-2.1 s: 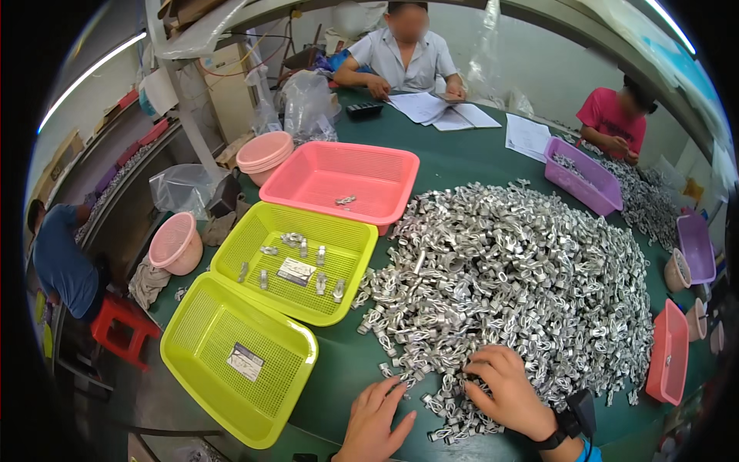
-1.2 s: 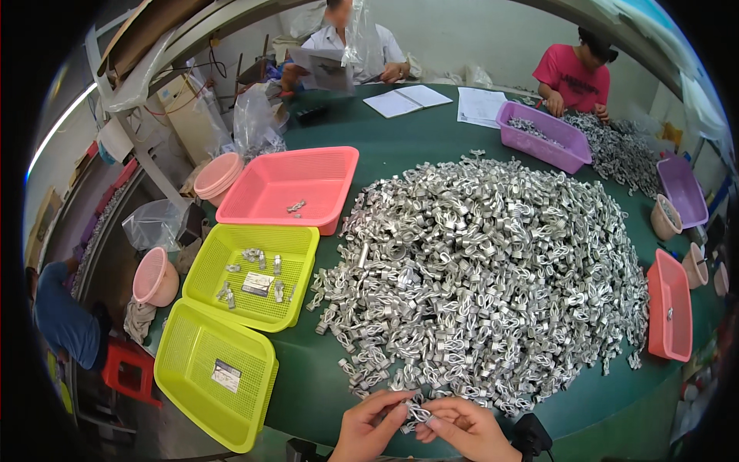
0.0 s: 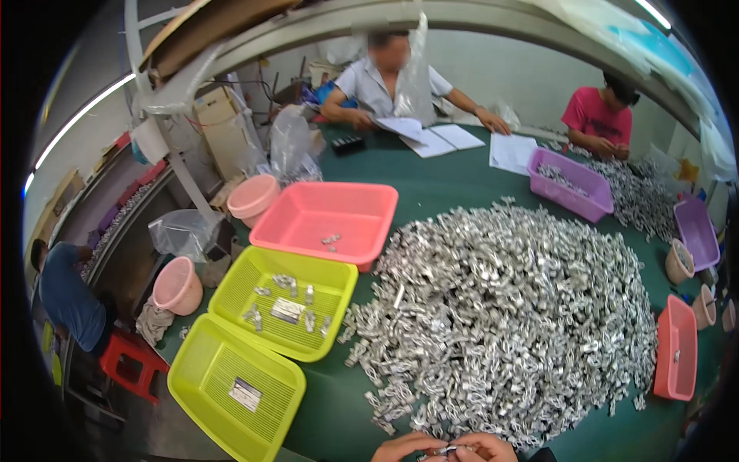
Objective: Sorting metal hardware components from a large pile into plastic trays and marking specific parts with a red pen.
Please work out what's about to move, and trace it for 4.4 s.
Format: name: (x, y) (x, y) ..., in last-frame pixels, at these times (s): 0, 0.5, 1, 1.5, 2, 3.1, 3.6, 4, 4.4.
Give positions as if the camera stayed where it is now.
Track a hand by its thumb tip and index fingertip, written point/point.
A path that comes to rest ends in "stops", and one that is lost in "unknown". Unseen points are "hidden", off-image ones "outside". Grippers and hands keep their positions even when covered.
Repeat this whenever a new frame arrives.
silver twisted metal part: (445, 452) (313, 239) (330, 255) (345, 234) (349, 227) (336, 240) stops
silver twisted metal part: hidden hidden hidden hidden hidden (386, 442) (430, 458) (435, 455) (443, 449)
left hand: (438, 457)/(441, 443) (374, 445)/(370, 438) (373, 448)/(365, 443) (375, 449)/(367, 443) (377, 447)/(367, 439) (389, 448)/(384, 430) (429, 456)/(428, 449) (424, 446)/(429, 457) (427, 440)/(433, 446)
right hand: (461, 454)/(454, 444) (418, 389)/(415, 371) (339, 257)/(333, 246) (350, 241)/(351, 233) (353, 229)/(353, 225) (430, 417)/(445, 414) outside/(444, 445) outside/(442, 455) (457, 461)/(450, 455)

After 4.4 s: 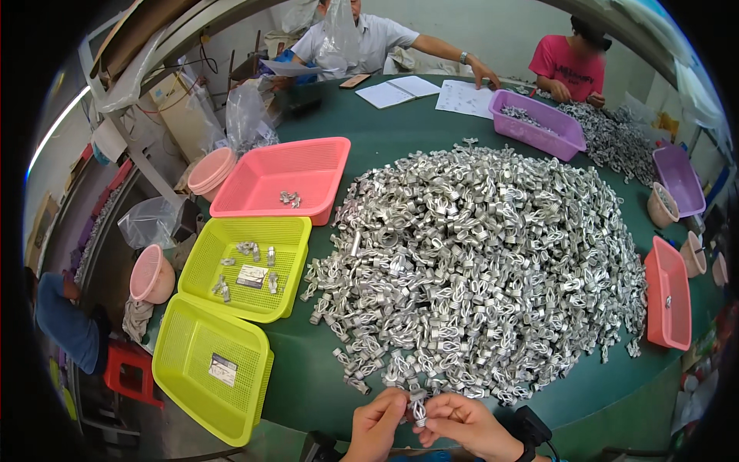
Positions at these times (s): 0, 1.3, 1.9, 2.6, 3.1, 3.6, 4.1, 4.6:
silver twisted metal part: (418, 408) (426, 420) (423, 417) (409, 419) (368, 404) (394, 423) (397, 415) (399, 411)
silver twisted metal part: hidden hidden hidden hidden hidden (419, 414) (429, 412) (438, 408)
left hand: (401, 398)/(408, 404) (414, 425)/(424, 403) (417, 422)/(419, 400) (404, 404)/(417, 394) (387, 403)/(386, 396) (420, 413)/(419, 403) (416, 411)/(420, 397) (413, 407)/(424, 401)
right hand: (434, 421)/(426, 413) (441, 431)/(447, 415) (442, 429)/(439, 410) (445, 431)/(445, 426) (411, 383)/(418, 374) (433, 417)/(426, 405) (444, 424)/(442, 409) (452, 414)/(455, 396)

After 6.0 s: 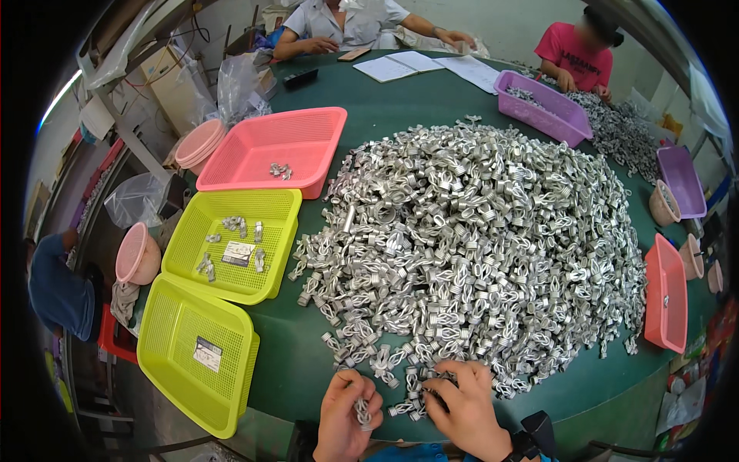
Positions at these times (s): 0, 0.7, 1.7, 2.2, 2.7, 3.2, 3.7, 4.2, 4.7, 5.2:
silver twisted metal part: (363, 413) (397, 418) (390, 410) (382, 416) (363, 417) (341, 408) hidden hidden hidden hidden
silver twisted metal part: (439, 381) (430, 401) (426, 403) (422, 407) (375, 410) (352, 401) (385, 436) (384, 433) stops
left hand: (357, 379)/(359, 383) (429, 415)/(423, 395) (412, 406)/(414, 388) (406, 409)/(405, 387) (366, 395)/(370, 377) (367, 399)/(365, 393) (417, 424)/(415, 403) (416, 418)/(414, 395) (411, 411)/(419, 394) (414, 420)/(411, 406)
right hand: (436, 391)/(438, 378) (450, 383)/(443, 374) (443, 419)/(443, 398) (439, 423)/(441, 407) (438, 408)/(443, 398) (422, 418)/(430, 403) (441, 407)/(440, 401) (443, 414)/(442, 397) (437, 427)/(442, 404) (448, 415)/(446, 392)

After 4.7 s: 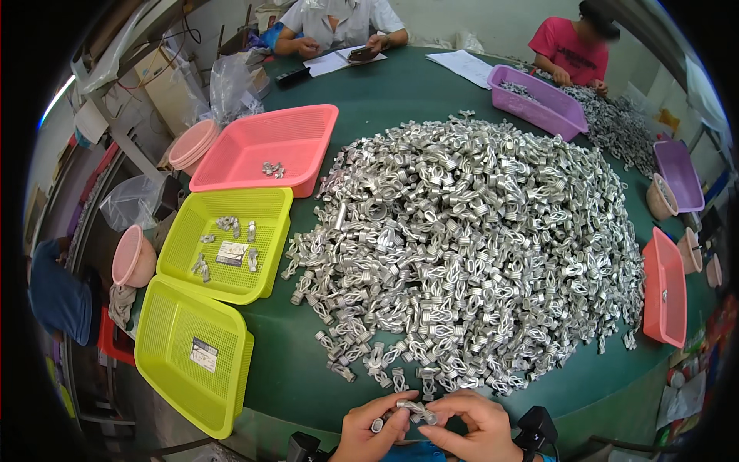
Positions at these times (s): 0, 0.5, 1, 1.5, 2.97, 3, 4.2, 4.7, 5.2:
left hand: (404, 409)/(413, 393) (408, 418)/(405, 405) (408, 420)/(406, 396) (405, 420)/(405, 403) (391, 405)/(399, 394) (390, 405)/(399, 393) (492, 418)/(493, 408) (482, 430)/(485, 420) (492, 443)/(492, 439)
right hand: (431, 425)/(435, 402) (442, 413)/(439, 390) (444, 422)/(442, 401) (440, 420)/(435, 401) (426, 433)/(416, 409) (426, 433)/(415, 409) (595, 386)/(596, 382) (617, 360)/(619, 357) (632, 366)/(633, 361)

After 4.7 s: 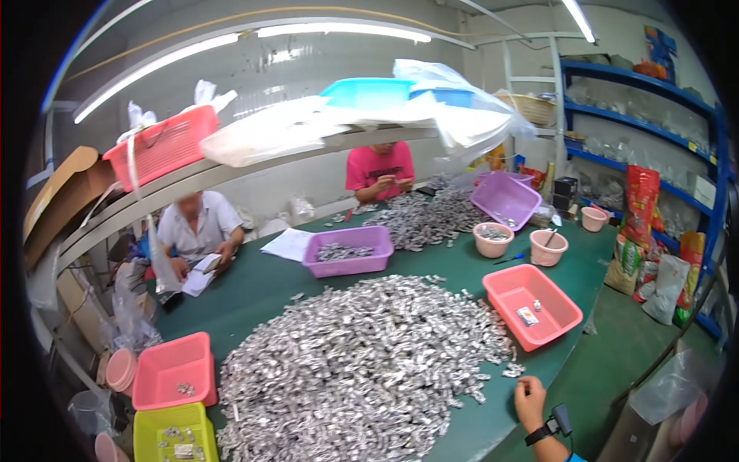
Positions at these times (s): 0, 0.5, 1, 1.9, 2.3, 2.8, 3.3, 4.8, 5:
red pen: hidden hidden hidden (552, 252) (547, 263) hidden hidden (481, 408) (478, 407)
small round pink basket: (547, 247) (547, 247) (547, 247) (547, 247) (545, 257) (549, 281) (549, 283) (553, 265) (553, 265)
thin black hand tool: (550, 239) (550, 239) (550, 239) (550, 239) (546, 249) (553, 260) (559, 270) (559, 259) (559, 259)
left hand: outside outside (492, 452)/(490, 447) (564, 372)/(561, 377) (554, 352)/(550, 356) (547, 338)/(543, 342) (541, 350)/(537, 353) outside outside
right hand: (520, 384)/(519, 382) (542, 373)/(541, 369) (580, 312)/(582, 309) (571, 298)/(569, 301) (559, 270)/(557, 271) (553, 288)/(553, 287) (544, 294)/(544, 295) (475, 420)/(474, 416) (472, 420)/(471, 416)

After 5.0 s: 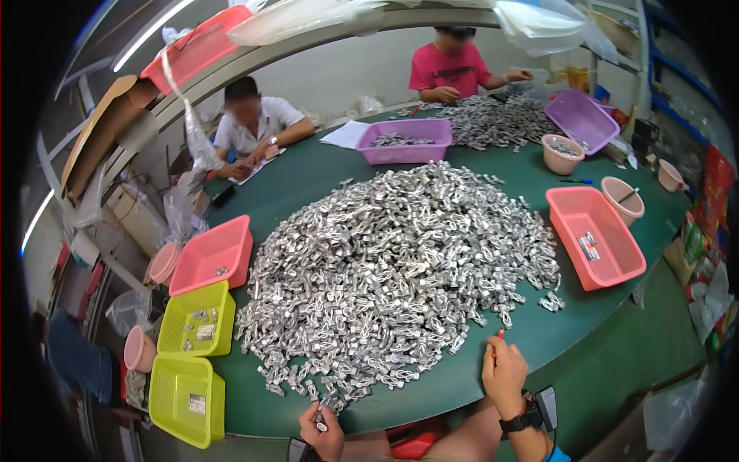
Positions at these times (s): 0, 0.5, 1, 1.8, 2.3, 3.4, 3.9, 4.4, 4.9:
silver twisted metal part: (321, 425) (346, 424) (334, 420) (315, 429) (311, 449) (285, 438) (292, 437) stops
silver twisted metal part: hidden hidden hidden hidden (338, 413) (316, 426) stops
red pen: (501, 336) (507, 345) (514, 353) (482, 349) (493, 357) (313, 396) (302, 419) (308, 420) (302, 419)
left hand: (324, 409)/(317, 405) (347, 411)/(336, 405) (338, 403)/(330, 394) (317, 410)/(308, 401) (317, 428)/(306, 420) (300, 430)/(295, 420) stops
right hand: (490, 350)/(490, 344) (501, 349)/(501, 343) (507, 350)/(506, 340) (474, 357)/(476, 348) (486, 362)/(484, 355) (315, 421)/(309, 400) (304, 427)/(303, 418) (311, 424)/(313, 416) (304, 427)/(306, 419)

